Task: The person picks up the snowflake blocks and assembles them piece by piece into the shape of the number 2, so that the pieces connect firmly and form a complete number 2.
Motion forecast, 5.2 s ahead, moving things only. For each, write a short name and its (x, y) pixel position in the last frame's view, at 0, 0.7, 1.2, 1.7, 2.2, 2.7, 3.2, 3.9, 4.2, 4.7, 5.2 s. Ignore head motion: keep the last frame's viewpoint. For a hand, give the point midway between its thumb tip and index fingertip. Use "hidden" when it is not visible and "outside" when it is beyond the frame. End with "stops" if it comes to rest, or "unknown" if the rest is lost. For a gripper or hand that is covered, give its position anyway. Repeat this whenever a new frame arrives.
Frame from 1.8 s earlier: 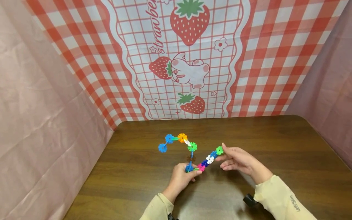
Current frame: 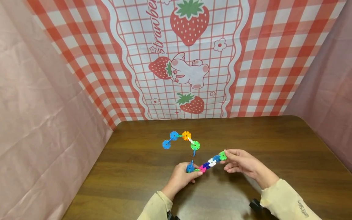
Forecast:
colorful snowflake block number 2: (194, 158) (205, 158) (213, 161) (216, 165) stops
left hand: (204, 171) (206, 165) (212, 167) (215, 169) (204, 179) (203, 177) (202, 178) (205, 179) stops
right hand: (224, 153) (236, 171) (242, 182) (242, 182) (242, 182) (241, 185) (244, 186) stops

